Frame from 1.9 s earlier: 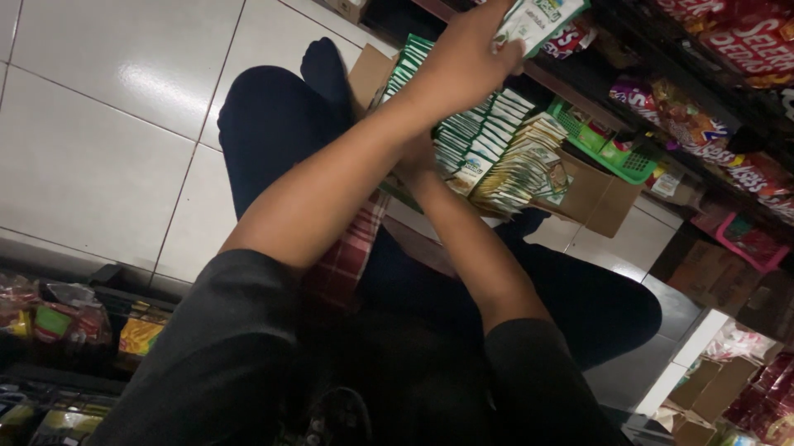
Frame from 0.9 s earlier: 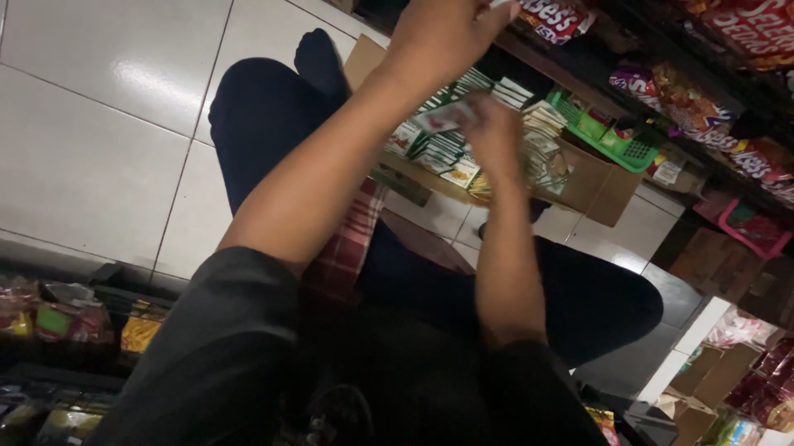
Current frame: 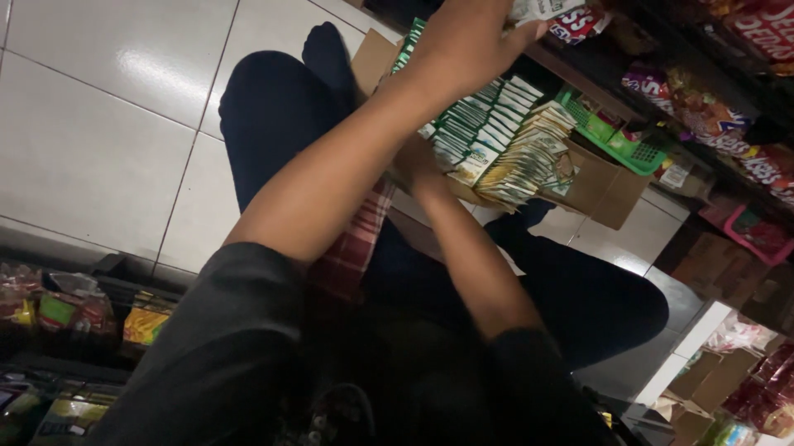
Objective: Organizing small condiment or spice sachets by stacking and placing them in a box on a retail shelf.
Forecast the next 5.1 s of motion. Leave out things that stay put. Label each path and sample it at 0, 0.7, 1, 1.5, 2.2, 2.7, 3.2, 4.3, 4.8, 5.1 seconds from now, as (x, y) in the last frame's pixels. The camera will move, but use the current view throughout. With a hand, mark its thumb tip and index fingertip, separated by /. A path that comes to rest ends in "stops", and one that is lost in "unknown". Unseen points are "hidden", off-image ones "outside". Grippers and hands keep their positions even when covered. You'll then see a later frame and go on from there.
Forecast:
white sachet with green border: (542, 7) (546, 13) (547, 13) (539, 31) (437, 123) (426, 129) (417, 134) (409, 114) stops
left hand: (539, 28)/(515, 3) (537, 34)/outside (537, 34)/outside (507, 47)/(513, 10) (473, 79)/(469, 39) (484, 93)/(467, 52) (460, 96)/(454, 77) (392, 147)/(396, 134) (404, 133)/(402, 130) (403, 138)/(402, 133)
right hand: (386, 140)/(388, 127) (385, 132)/(388, 114) (389, 130)/(397, 114) (391, 146)/(395, 146) (458, 122)/(457, 103) (417, 135)/(419, 119) (427, 136)/(427, 122) (436, 165)/(445, 163) (418, 165)/(423, 156) (423, 157)/(423, 138)

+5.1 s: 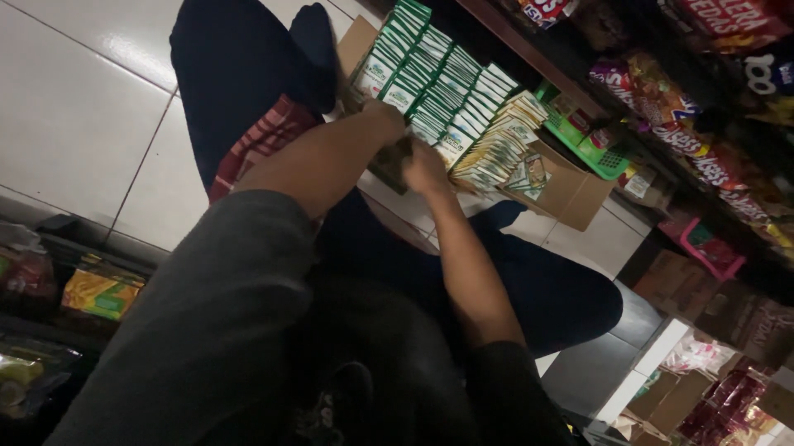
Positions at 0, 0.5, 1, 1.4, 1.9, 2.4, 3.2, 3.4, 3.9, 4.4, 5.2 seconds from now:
white sachet with green border: hidden hidden hidden hidden hidden hidden (532, 181) (563, 177) (522, 184) (526, 153) (428, 140)
white sachet with green border: hidden hidden hidden hidden hidden hidden (511, 173) (543, 176) (509, 157) (506, 122) (518, 46)
left hand: (390, 137)/(390, 133) (390, 141)/(390, 132) (399, 146)/(394, 136) (408, 156)/(403, 153) (432, 184)/(444, 180) (438, 184)/(439, 176) (455, 183)/(453, 174) (481, 174)/(465, 162) (505, 175)/(503, 175) (495, 171)/(505, 145) (502, 66)/(514, 29)
right hand: (409, 156)/(410, 138) (411, 151)/(414, 132) (419, 161)/(420, 155) (550, 160)/(545, 162) (491, 175)/(495, 178) (490, 153)/(494, 156) (528, 187)/(531, 183) (561, 191)/(567, 186) (511, 198)/(528, 195) (513, 167)/(558, 154) (436, 148)/(446, 140)

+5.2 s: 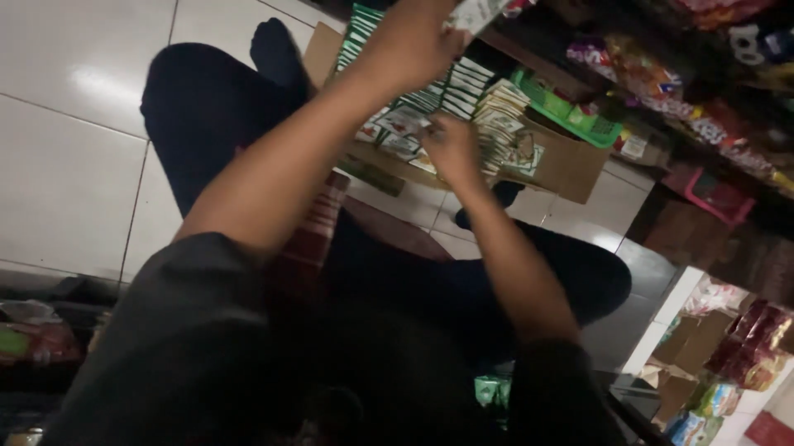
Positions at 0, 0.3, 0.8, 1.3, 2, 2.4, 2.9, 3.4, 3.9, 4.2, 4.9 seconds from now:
white sachet with green border: (476, 14) (498, 9) (502, 3) (505, 3) (499, 11) (474, 36) (412, 97) hidden hidden hidden hidden
left hand: (464, 38)/outside (476, 39)/(471, 15) (480, 32)/(475, 11) (481, 34)/(477, 15) (470, 36)/(474, 19) (441, 48)/(441, 39) (438, 35)/(419, 5) (450, 45)/(427, 17) (452, 40)/(431, 19) (455, 40)/(434, 17) (455, 39)/(437, 12)
right hand: (415, 130)/(424, 121) (389, 129)/(391, 116) (373, 113)/(383, 79) (347, 143)/(355, 111) (338, 140)/(345, 106) (507, 50)/(508, 23) (440, 99)/(432, 81) (369, 135)/(375, 108) (358, 136)/(354, 119) (353, 135)/(348, 114) (346, 130)/(346, 103)

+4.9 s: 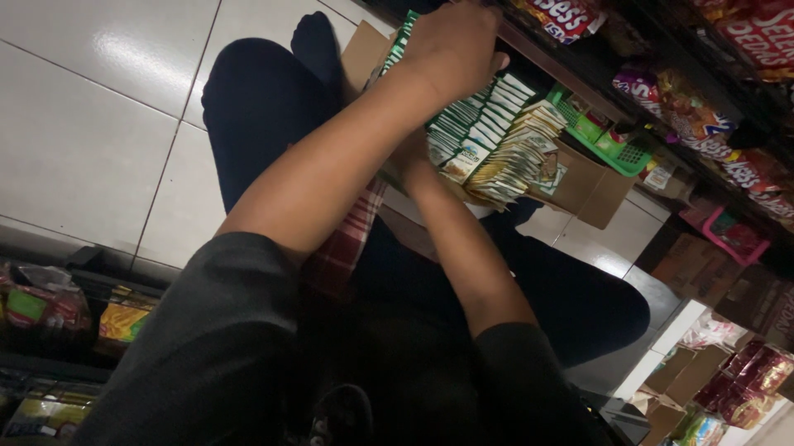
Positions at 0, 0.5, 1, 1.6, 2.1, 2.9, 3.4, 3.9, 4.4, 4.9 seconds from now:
green and orange seasoning sachets: hidden hidden hidden (523, 152) hidden hidden hidden hidden hidden (513, 215)
left hand: (502, 60)/(487, 30) (500, 66)/(484, 36) (492, 103)/(484, 78) (488, 126)/(472, 100) (469, 122)/(464, 96) (489, 123)/(482, 101) (497, 125)/(483, 106) (502, 124)/(492, 105) (493, 145)/(489, 126) (478, 165)/(481, 141)
right hand: (373, 133)/(375, 106) (365, 125)/(373, 93) (511, 133)/(516, 122) (493, 164)/(491, 158) (496, 146)/(516, 145) (485, 139)/(498, 134) (483, 126)/(486, 133) (493, 127)/(493, 130) (521, 142)/(524, 138) (522, 212)/(524, 202)

